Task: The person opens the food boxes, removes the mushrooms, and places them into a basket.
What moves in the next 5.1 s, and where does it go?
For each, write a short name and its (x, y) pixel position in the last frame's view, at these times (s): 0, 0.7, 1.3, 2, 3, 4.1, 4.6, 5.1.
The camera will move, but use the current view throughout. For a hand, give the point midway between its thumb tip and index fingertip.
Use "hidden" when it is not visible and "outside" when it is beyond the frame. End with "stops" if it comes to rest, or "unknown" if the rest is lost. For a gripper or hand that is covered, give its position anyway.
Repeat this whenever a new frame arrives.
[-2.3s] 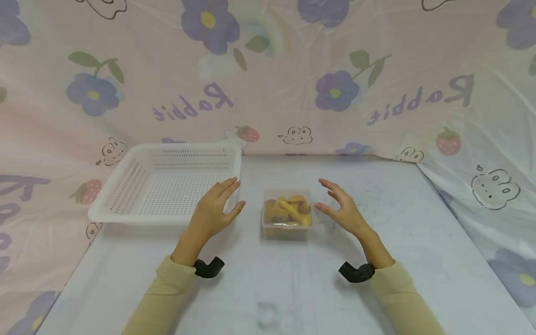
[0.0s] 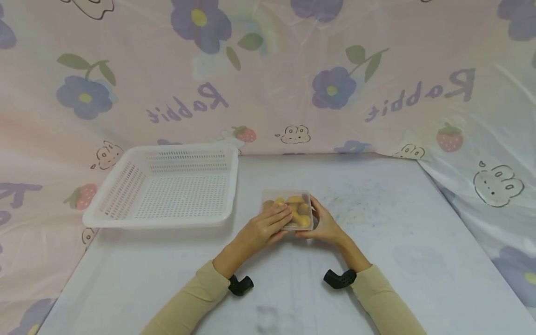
clear plastic food box lid: (287, 210) (287, 210) (288, 205) (288, 200) (287, 192) (287, 181) (287, 175) (286, 172)
left hand: (293, 225) (291, 223) (293, 216) (278, 219) (273, 210) (275, 181) (277, 170) (280, 163)

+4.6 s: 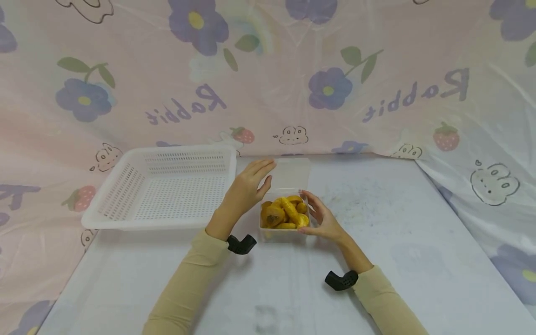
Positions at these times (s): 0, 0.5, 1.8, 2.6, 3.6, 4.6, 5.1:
yellow mushroom: (293, 212) (293, 212) (293, 212) (295, 214) (294, 216) (292, 211) (289, 202)
left hand: (275, 170) (278, 164) (286, 196) (295, 208) (294, 213) (286, 206) (280, 202)

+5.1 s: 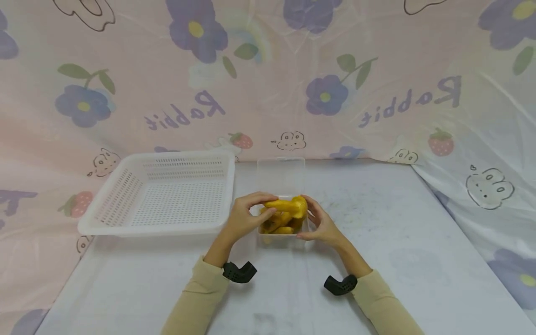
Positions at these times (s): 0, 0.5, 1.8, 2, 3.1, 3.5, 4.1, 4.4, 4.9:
yellow mushroom: (287, 207) (247, 186) (188, 196) (186, 197) (171, 203) stops
yellow mushroom with brownish cap: (272, 221) (272, 221) (272, 221) (272, 221) (271, 217) (271, 218) (270, 219) (269, 215) (258, 205)
left hand: (279, 206) (236, 192) (202, 183) (209, 184) (269, 215) (275, 222) (274, 222) (273, 220) (260, 211)

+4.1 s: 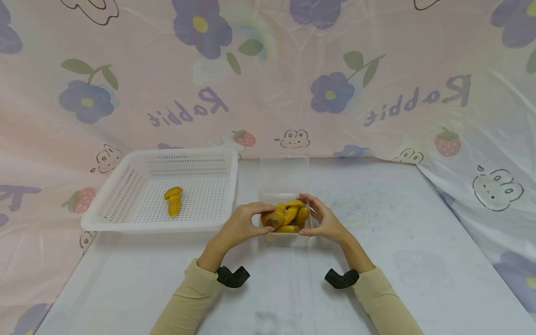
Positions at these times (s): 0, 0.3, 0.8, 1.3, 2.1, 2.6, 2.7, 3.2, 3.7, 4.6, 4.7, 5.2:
yellow mushroom with brownish cap: (274, 218) (273, 215) (262, 205) (244, 194) (218, 187) (214, 192) (202, 219) stops
left hand: (277, 221) (276, 219) (263, 209) (245, 199) (221, 190) (218, 189) (218, 188) (220, 189) (255, 200) (296, 215) (295, 215) (294, 219)

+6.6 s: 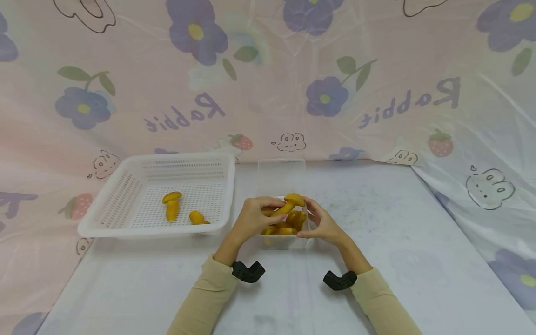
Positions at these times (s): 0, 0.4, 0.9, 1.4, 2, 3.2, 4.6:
yellow mushroom: (288, 205) (277, 198) (256, 186) (234, 179) (220, 177) (216, 191) (215, 192)
left hand: (288, 212) (276, 206) (255, 195) (233, 188) (219, 184) (215, 186) (262, 202)

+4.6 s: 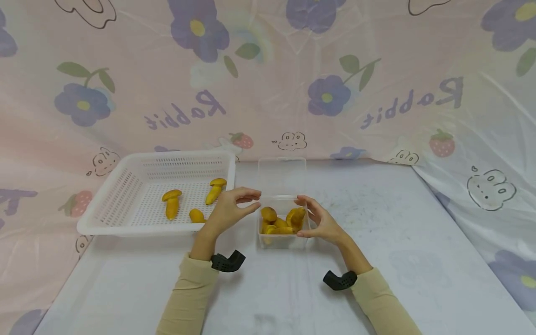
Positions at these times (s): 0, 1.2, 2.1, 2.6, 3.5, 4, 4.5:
yellow mushroom: (280, 231) (282, 229) (283, 229) (280, 225) (276, 221) (270, 216) (254, 199)
left hand: (263, 201) (289, 228) (290, 232) (289, 225) (287, 224) (281, 213) (261, 191)

